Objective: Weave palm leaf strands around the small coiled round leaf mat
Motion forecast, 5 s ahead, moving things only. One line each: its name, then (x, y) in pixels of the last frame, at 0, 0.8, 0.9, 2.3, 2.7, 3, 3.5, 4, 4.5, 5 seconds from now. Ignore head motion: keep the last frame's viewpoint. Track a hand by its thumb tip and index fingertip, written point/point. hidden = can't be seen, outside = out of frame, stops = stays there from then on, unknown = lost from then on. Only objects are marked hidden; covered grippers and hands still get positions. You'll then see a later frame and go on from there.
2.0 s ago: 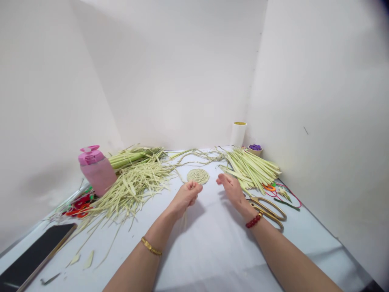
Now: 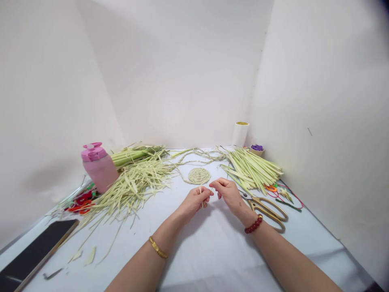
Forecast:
thin pale palm leaf strand: (201, 195) (203, 194) (203, 194) (185, 212) (185, 212) (185, 212) (196, 206) (206, 200) (208, 193) (209, 201)
left hand: (214, 192)/(211, 196) (216, 197)/(209, 199) (216, 199)/(209, 201) (140, 171)/(138, 166) unknown
right hand: (212, 184)/(212, 189) (213, 183)/(214, 189) (212, 183)/(219, 190) (220, 179)/(220, 185) (252, 162)/(249, 167) (239, 175)/(240, 180) (220, 179)/(219, 183) (218, 173)/(215, 175) (214, 184)/(216, 184) (213, 186)/(215, 188)

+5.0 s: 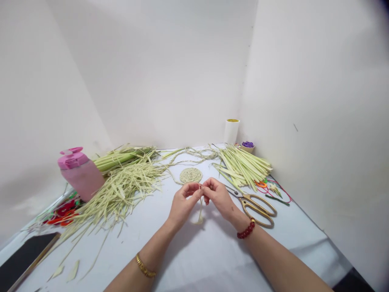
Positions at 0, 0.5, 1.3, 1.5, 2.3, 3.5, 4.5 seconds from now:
thin pale palm leaf strand: (201, 203) (204, 206) (194, 207) (192, 209) (207, 193) (204, 194) (206, 173)
left hand: (201, 191)/(200, 188) (198, 191)/(198, 191) (203, 195)/(202, 199) (202, 193)/(200, 201) (203, 202)/(202, 205) (197, 213)/(194, 212) (200, 179)/(199, 175)
right hand: (202, 188)/(205, 191) (203, 191)/(204, 195) (207, 183)/(208, 187) (217, 173)/(218, 178) (231, 165)/(233, 169) (226, 167)/(228, 171) (231, 165)/(232, 168)

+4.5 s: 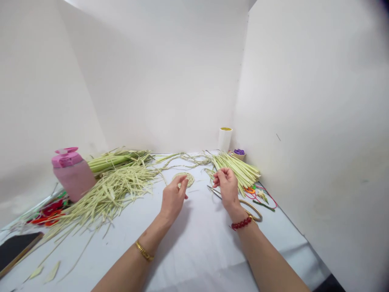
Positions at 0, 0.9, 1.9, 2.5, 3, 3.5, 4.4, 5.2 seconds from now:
thin pale palm leaf strand: (198, 178) (190, 191) (191, 194) (184, 205) (191, 199) (186, 209) (191, 208) (191, 194)
left hand: (189, 182)/(190, 179) (192, 187)/(191, 191) (192, 192)/(193, 196) (191, 191)/(193, 195) (191, 188)/(190, 195) (192, 188)/(189, 195) (192, 189)/(190, 198) (191, 192)/(192, 195)
right hand: (219, 170)/(220, 173) (195, 192)/(195, 197) stops

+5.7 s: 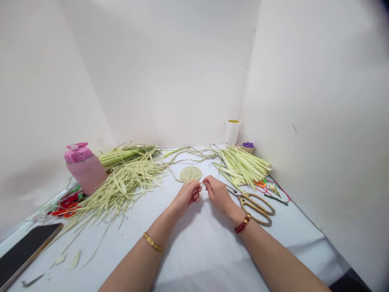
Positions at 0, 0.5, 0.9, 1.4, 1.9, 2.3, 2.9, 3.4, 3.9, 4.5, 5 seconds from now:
thin pale palm leaf strand: (201, 189) (202, 184) (202, 181) (202, 183) (203, 199) (205, 184) (210, 185) (210, 186) (208, 180) (206, 176) (203, 189)
left hand: (201, 184)/(200, 189) (201, 185)/(198, 188) (197, 180)/(200, 183) (199, 183)/(199, 189) (192, 175)/(191, 181) (194, 177)/(191, 182) (198, 178)/(202, 186) (202, 181)/(202, 188) (198, 181)/(197, 185) (194, 177)/(192, 180) (192, 176)/(194, 179)
right hand: (207, 184)/(203, 186) (209, 183)/(208, 187) (210, 181)/(207, 185) (208, 183)/(205, 187) (202, 188)/(203, 192) (205, 183)/(208, 186) (214, 174)/(216, 177) (215, 175)/(217, 177) (216, 174)/(217, 178) (222, 168)/(224, 180) (209, 187)/(206, 195)

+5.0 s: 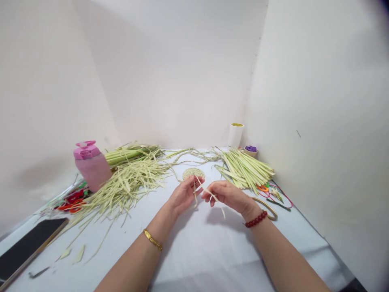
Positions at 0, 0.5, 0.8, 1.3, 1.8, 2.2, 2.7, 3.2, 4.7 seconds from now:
thin pale palm leaf strand: (205, 191) (199, 189) (199, 192) (206, 193) (206, 202) (215, 208) (216, 216) (202, 200) (208, 197)
left hand: (196, 177)/(197, 180) (195, 176)/(194, 178) (196, 177)/(196, 179) (205, 184)/(208, 184) (205, 184)/(207, 183) (205, 184)/(204, 184) (207, 185)/(204, 190) (205, 184)/(203, 191) (207, 189)/(206, 193)
right hand: (212, 188)/(209, 197) (203, 191)/(203, 193) (207, 186)/(209, 194) (206, 184)/(202, 186) (205, 188)/(205, 190) (210, 185)/(209, 189) (210, 186)/(209, 191) (208, 188)/(204, 189) (210, 185)/(206, 189)

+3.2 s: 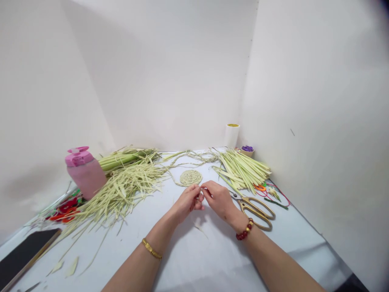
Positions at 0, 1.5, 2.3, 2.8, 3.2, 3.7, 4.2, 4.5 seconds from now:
thin pale palm leaf strand: (199, 203) (206, 199) (195, 190) (198, 193) (201, 194) (204, 191) (212, 197) (209, 192)
left hand: (202, 187)/(200, 194) (205, 191)/(203, 196) (197, 182)/(195, 184) (196, 185)/(195, 186) (200, 198)/(200, 201) (201, 191)/(203, 194) (201, 190)/(203, 192) (199, 189)/(199, 194)
right hand: (205, 190)/(201, 192) (207, 188)/(203, 191) (199, 193)/(199, 192) (203, 192)/(201, 195) (203, 192)/(200, 196) (206, 189)/(207, 197) (204, 191)/(207, 204) (213, 179)/(215, 179)

